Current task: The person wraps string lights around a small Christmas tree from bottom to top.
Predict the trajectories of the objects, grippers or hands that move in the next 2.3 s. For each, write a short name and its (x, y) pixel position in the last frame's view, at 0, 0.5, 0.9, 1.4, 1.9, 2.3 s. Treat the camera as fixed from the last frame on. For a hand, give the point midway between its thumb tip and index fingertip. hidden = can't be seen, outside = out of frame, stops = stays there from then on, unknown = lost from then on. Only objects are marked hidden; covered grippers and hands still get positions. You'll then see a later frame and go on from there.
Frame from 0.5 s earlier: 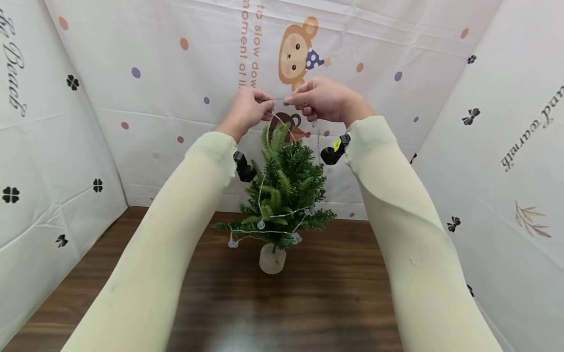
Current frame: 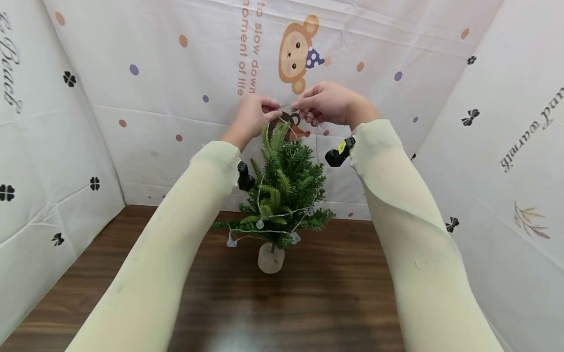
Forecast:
left hand: (281, 108) (274, 113) (280, 110) (266, 112) (255, 121) (251, 129)
right hand: (296, 108) (307, 116) (317, 118) (325, 118) (332, 99) (307, 80)

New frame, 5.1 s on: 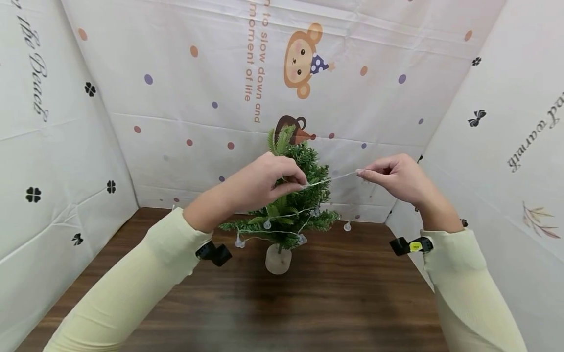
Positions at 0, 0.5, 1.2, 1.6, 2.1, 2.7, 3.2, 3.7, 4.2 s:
string lights with clear bulbs: (298, 198) (296, 199) (296, 198) (291, 198) (290, 198) (286, 188) stops
left hand: (305, 190) (309, 189) (311, 191) (314, 188) (314, 184) (272, 104) (287, 120) (288, 116) (283, 116)
right hand: (363, 177) (361, 163) (339, 131) (313, 122) (296, 113) (289, 115) (284, 114) (288, 114) (291, 118)

